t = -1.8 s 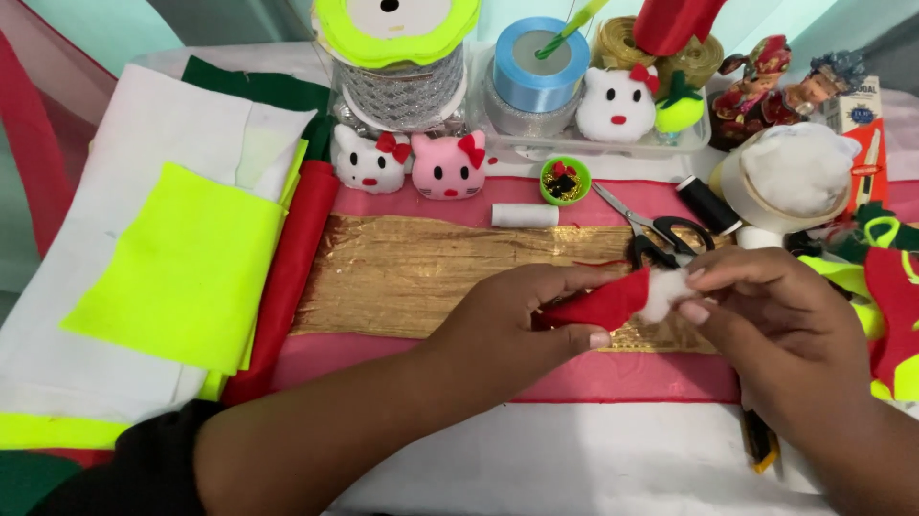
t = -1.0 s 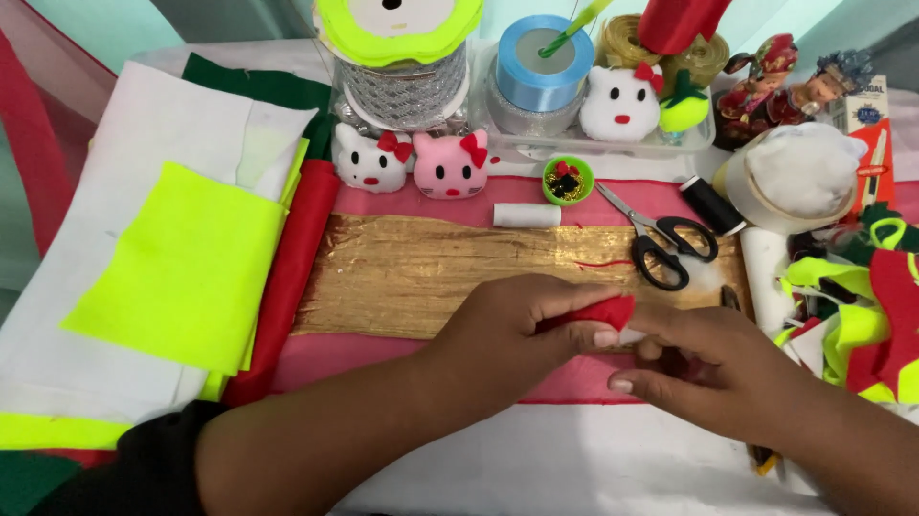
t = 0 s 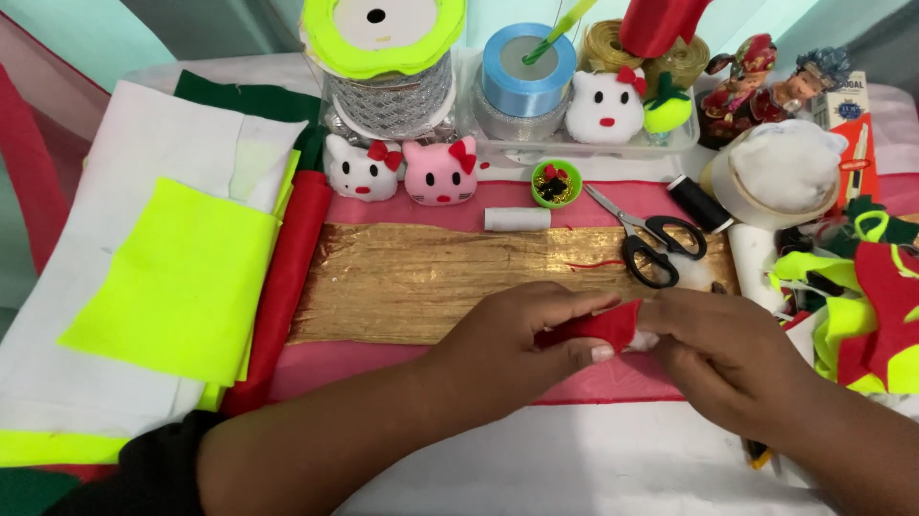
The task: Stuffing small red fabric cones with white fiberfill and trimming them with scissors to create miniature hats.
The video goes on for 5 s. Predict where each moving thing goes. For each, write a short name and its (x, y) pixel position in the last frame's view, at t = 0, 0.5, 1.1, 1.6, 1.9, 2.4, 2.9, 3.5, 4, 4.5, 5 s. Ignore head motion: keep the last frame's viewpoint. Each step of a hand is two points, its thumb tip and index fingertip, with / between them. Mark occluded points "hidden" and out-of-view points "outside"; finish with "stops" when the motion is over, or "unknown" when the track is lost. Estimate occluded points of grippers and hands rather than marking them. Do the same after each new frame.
red felt cone: (603, 327) (603, 330) (586, 301) (604, 328) (599, 298) (605, 314) (613, 330) (614, 307) (601, 328) (610, 337) (601, 325)
white fiberfill tuft: (643, 340) (656, 310) (617, 318) hidden hidden hidden hidden hidden hidden hidden hidden
left hand: (605, 347)/(628, 294) (608, 357)/(616, 315) (594, 322)/(608, 311) (602, 350)/(617, 303) (599, 326)/(597, 285) (602, 337)/(605, 299) (604, 362)/(622, 301) (585, 323)/(592, 295) (586, 336)/(603, 301) (617, 380)/(603, 362) (612, 350)/(561, 365)
right hand: (672, 332)/(632, 340) (649, 327)/(638, 294) (621, 367)/(599, 311) (617, 378)/(641, 388) (664, 319)/(665, 297) (628, 353)/(656, 359) (640, 369)/(643, 379) (667, 325)/(655, 309) (668, 361)/(643, 334) (633, 349)/(629, 331) (630, 319)/(629, 334)

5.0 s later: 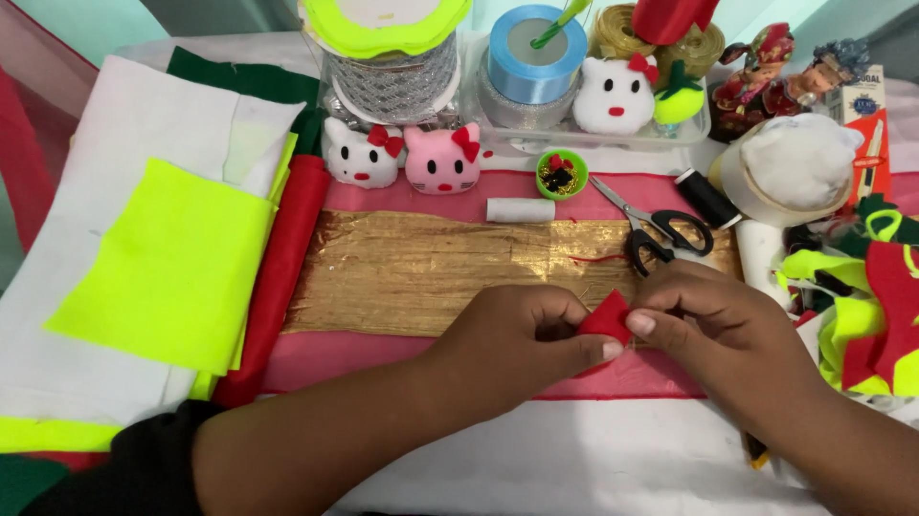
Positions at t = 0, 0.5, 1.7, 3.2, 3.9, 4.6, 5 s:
red felt cone: (605, 321) (600, 317) (619, 326) (614, 335) (609, 320) (584, 255) (611, 262)
white fiberfill tuft: hidden hidden (677, 340) (665, 315) hidden hidden hidden
left hand: (615, 347)/(563, 361) (613, 345)/(595, 342) (609, 351)/(548, 365) (610, 360)/(625, 337) (602, 351)/(619, 335) (564, 275)/(569, 242) (582, 297)/(563, 269)
right hand: (634, 316)/(633, 331) (624, 322)/(617, 335) (662, 304)/(643, 292) (687, 337)/(693, 265) (639, 342)/(616, 297) (692, 294)/(675, 279) (617, 359)/(592, 304)

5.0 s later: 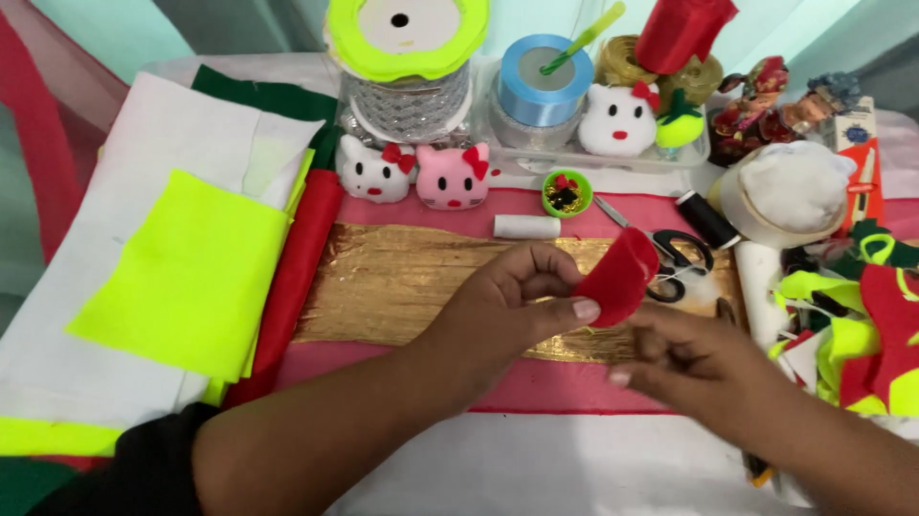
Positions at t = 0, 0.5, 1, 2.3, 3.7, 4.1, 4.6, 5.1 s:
red felt cone: (617, 278) (573, 262) (501, 208) (613, 333) (607, 336) (596, 321) (604, 327) (604, 328)
white fiberfill tuft: hidden (692, 372) (763, 345) (657, 330) (644, 332) (623, 316) (633, 321) hidden
needle with pale thread: (643, 295) (635, 301) (642, 249) hidden hidden hidden hidden hidden
left hand: (589, 311)/(571, 285) (568, 284)/(579, 247) (494, 223)/(490, 188) (613, 356)/(634, 302) (614, 364)/(632, 303) (607, 347)/(624, 302) (612, 355)/(628, 299) (619, 349)/(626, 349)
right hand: (621, 373)/(597, 319) (654, 339)/(638, 346) (773, 306)/(751, 274) (692, 347)/(670, 328) (690, 342)/(671, 321) (639, 387)/(622, 324) (656, 363)/(643, 341) (626, 383)/(598, 334)

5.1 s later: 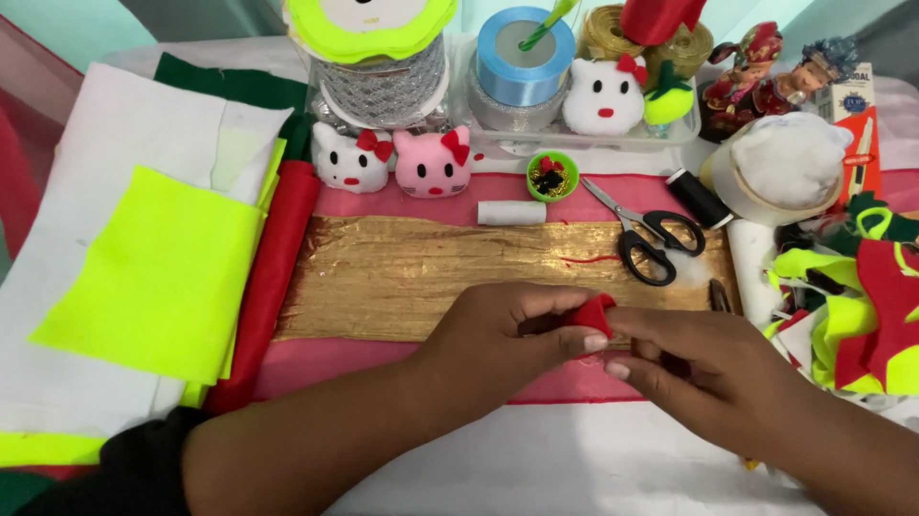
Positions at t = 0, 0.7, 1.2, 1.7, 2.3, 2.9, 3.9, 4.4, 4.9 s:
red felt cone: (590, 315) (577, 329) (572, 315) (561, 338) (572, 350) (547, 275) (589, 323) (595, 344) (587, 330)
white fiberfill tuft: (688, 269) hidden hidden hidden hidden (685, 270) (636, 316) (650, 341) (620, 351)
needle with pale thread: hidden (617, 326) (615, 339) (611, 324) (612, 315) (592, 340) hidden hidden hidden
left hand: (606, 338)/(614, 337) (589, 318)/(585, 310) (589, 320)/(589, 322) (580, 291)/(571, 322) (581, 299)/(593, 298) (568, 294)/(566, 247) (611, 358)/(617, 301) (612, 373)/(625, 320) (602, 353)/(615, 312)
right hand: (615, 372)/(585, 321) (634, 340)/(626, 335) (643, 351)/(625, 342) (630, 332)/(624, 331) (625, 322)/(625, 315) (715, 267)/(714, 254) (657, 342)/(631, 325) (662, 344)/(646, 312) (628, 372)/(607, 333)

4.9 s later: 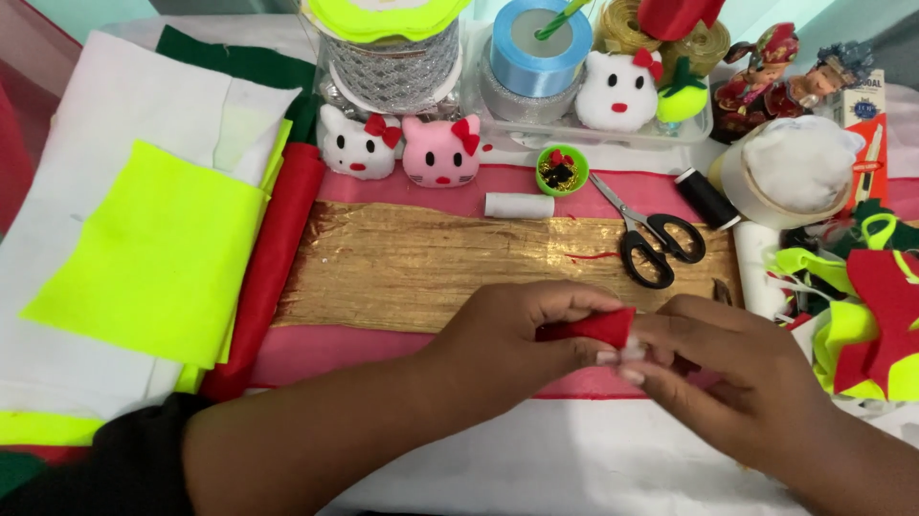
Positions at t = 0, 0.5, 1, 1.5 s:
red felt cone: (595, 328) (603, 349) (589, 319) (579, 310)
left hand: (609, 353)/(622, 311) (607, 371)/(634, 330) (611, 350)/(606, 306) (601, 341)/(604, 300)
right hand: (634, 373)/(614, 333) (639, 339)/(648, 321) (642, 350)/(615, 324) (628, 385)/(589, 321)

